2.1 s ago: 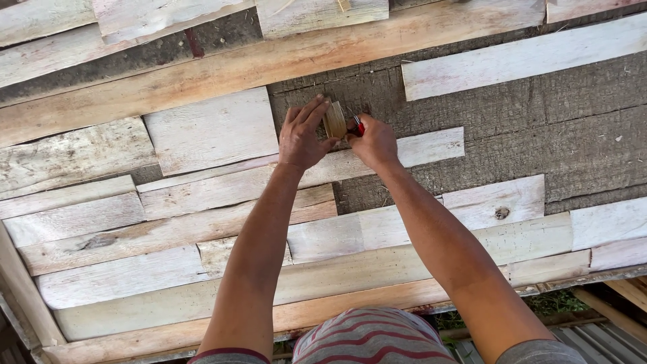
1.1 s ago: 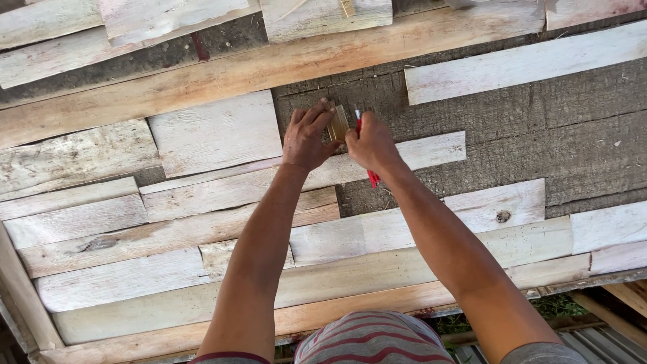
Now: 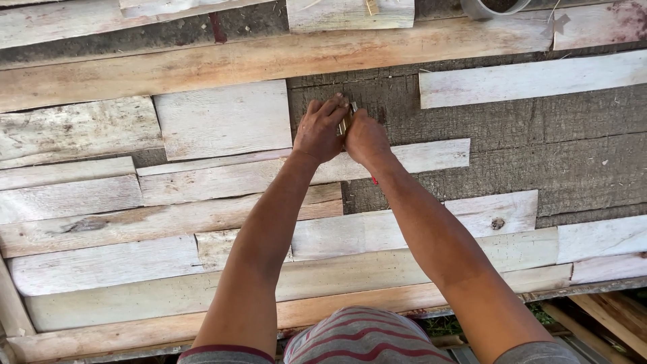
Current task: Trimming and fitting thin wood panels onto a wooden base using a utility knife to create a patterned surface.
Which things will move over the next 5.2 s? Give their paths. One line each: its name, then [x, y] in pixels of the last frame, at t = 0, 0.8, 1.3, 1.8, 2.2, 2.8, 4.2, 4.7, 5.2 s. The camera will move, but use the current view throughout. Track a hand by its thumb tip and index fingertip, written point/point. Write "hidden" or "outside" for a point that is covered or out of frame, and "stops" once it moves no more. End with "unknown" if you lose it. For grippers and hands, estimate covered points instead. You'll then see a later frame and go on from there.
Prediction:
red utility knife: [364, 144] [362, 145] [361, 145] [362, 144] [371, 166] [375, 157] [375, 115] [405, 126] [367, 142]
narrow veneer strip: hidden hidden hidden hidden hidden [357, 124] [362, 114] [390, 95] [382, 87]
left hand: [344, 137]/[347, 108] [345, 138]/[346, 106] [343, 134]/[346, 107] [342, 133]/[346, 108] [341, 137]/[345, 108] [332, 124]/[332, 98] [336, 131]/[351, 100] [335, 120]/[325, 118] [334, 134]/[329, 106]
right hand: [348, 134]/[353, 130] [357, 158]/[364, 148] [350, 132]/[355, 130] [353, 129]/[353, 127] [353, 144]/[357, 142] [357, 145]/[367, 140] [363, 129]/[373, 117] [386, 111]/[396, 105] [353, 128]/[357, 129]

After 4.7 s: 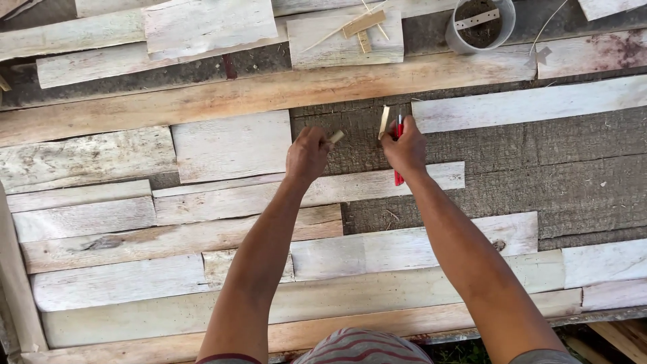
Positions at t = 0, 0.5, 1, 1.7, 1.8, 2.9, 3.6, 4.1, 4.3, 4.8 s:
red utility knife: [399, 150] [362, 165] [362, 165] [358, 166] [357, 166] [368, 189] [287, 248] [210, 221] [196, 211] [193, 190]
small brown veneer piece: [335, 139] [335, 151] [336, 147] [334, 151] [334, 151] [334, 152] [246, 244] [167, 221] [152, 202] [152, 186]
left hand: [333, 145]/[324, 143] [332, 158]/[327, 133] [335, 150]/[329, 131] [338, 162]/[333, 132] [337, 163]/[334, 133] [341, 167]/[325, 129] [237, 224]/[238, 222] [171, 224]/[163, 208] [154, 205]/[147, 189] [154, 192]/[149, 178]
right hand: [381, 136]/[391, 130] [350, 153]/[353, 153] [346, 143]/[349, 147] [339, 149]/[344, 149] [340, 148]/[345, 150] [346, 168]/[351, 166] [262, 243]/[265, 234] [185, 214]/[195, 201] [171, 199]/[182, 188] [176, 182]/[180, 174]

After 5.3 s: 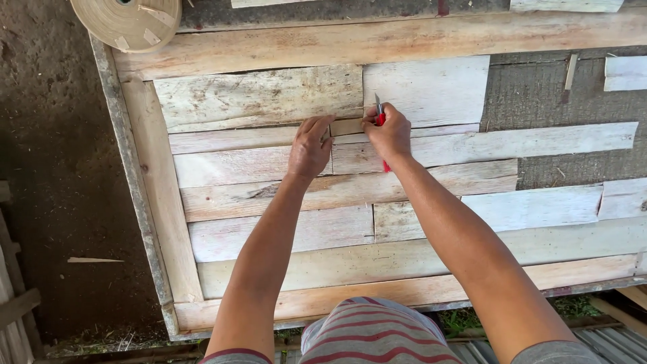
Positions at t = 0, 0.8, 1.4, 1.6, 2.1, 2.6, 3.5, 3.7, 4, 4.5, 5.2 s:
red utility knife: [382, 132] [371, 127] [377, 96] [375, 97] [382, 112] [377, 81] [377, 80] [378, 79] [378, 79] [369, 117] [379, 134]
left hand: [331, 141]/[334, 116] [335, 137]/[338, 119] [332, 111]/[314, 77] [332, 112]/[316, 79] [328, 116]/[317, 79] [328, 118]/[318, 81] [331, 117]/[319, 80] [332, 116]/[318, 79] [332, 116]/[318, 79] [330, 123]/[326, 93] [327, 138]/[334, 123]
right hand: [364, 126]/[366, 117] [363, 130]/[361, 119] [359, 96]/[367, 90] [358, 100]/[362, 96] [361, 92]/[366, 89] [364, 78]/[365, 62] [366, 78]/[363, 69] [367, 79]/[363, 70] [367, 79]/[364, 69] [358, 123]/[353, 105] [353, 133]/[348, 125]

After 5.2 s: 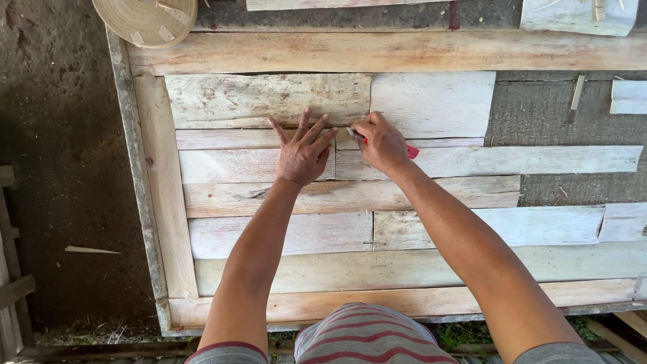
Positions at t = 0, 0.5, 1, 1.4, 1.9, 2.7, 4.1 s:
red utility knife: [383, 143] [434, 155] [439, 159] [490, 126] [490, 126] [489, 129] [496, 137]
left hand: [331, 144]/[339, 130] [364, 151]/[375, 129] [372, 154]/[379, 129] [373, 151]/[368, 131] [375, 154]/[368, 134] [376, 157]/[367, 134] [390, 169]/[377, 129]
right hand: [357, 141]/[354, 133] [416, 142]/[416, 126] [420, 147]/[417, 128] [479, 123]/[494, 111] [479, 124]/[487, 112] [480, 126]/[486, 112] [484, 133]/[490, 127]

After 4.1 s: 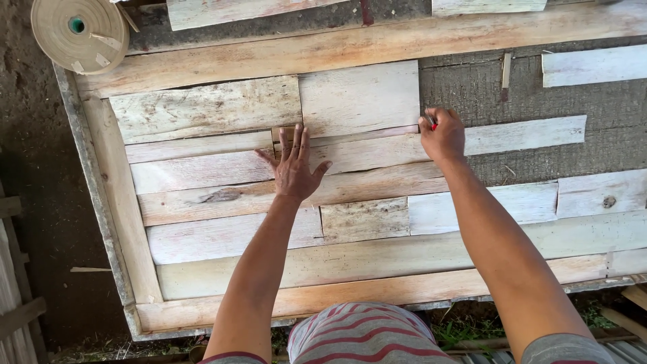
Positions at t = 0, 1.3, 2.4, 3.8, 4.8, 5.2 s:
red utility knife: [433, 123] [427, 118] [439, 146] [426, 105] [439, 95] [438, 99]
left hand: [328, 163]/[307, 126] [327, 165]/[309, 128] [304, 172]/[289, 141] [335, 125]/[320, 109] [336, 122]/[329, 86] [346, 126]/[329, 86]
right hand: [421, 120]/[426, 114] [415, 119]/[419, 110] [424, 142]/[435, 128] [397, 116]/[381, 55] stops

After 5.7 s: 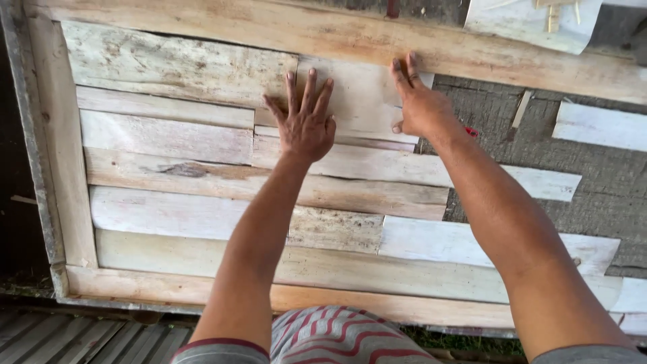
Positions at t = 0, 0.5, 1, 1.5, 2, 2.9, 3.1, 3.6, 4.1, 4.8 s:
red utility knife: [445, 121] [419, 56] [384, 57] [440, 138] [441, 137] [373, 58] [366, 59] [361, 54] [358, 54] hidden
left hand: [331, 117]/[330, 76] [346, 119]/[334, 82] [345, 118]/[334, 83] [342, 117]/[333, 82] [342, 118]/[333, 83] [353, 117]/[331, 80] stops
right hand: [395, 130]/[394, 60] [381, 50]/[395, 45] [378, 71]/[388, 66] [421, 123]/[427, 123] [422, 122]/[429, 122] [355, 62]/[359, 57] [327, 57]/[333, 54] [322, 57]/[326, 52] [327, 56]/[327, 53] [334, 58]/[337, 52]

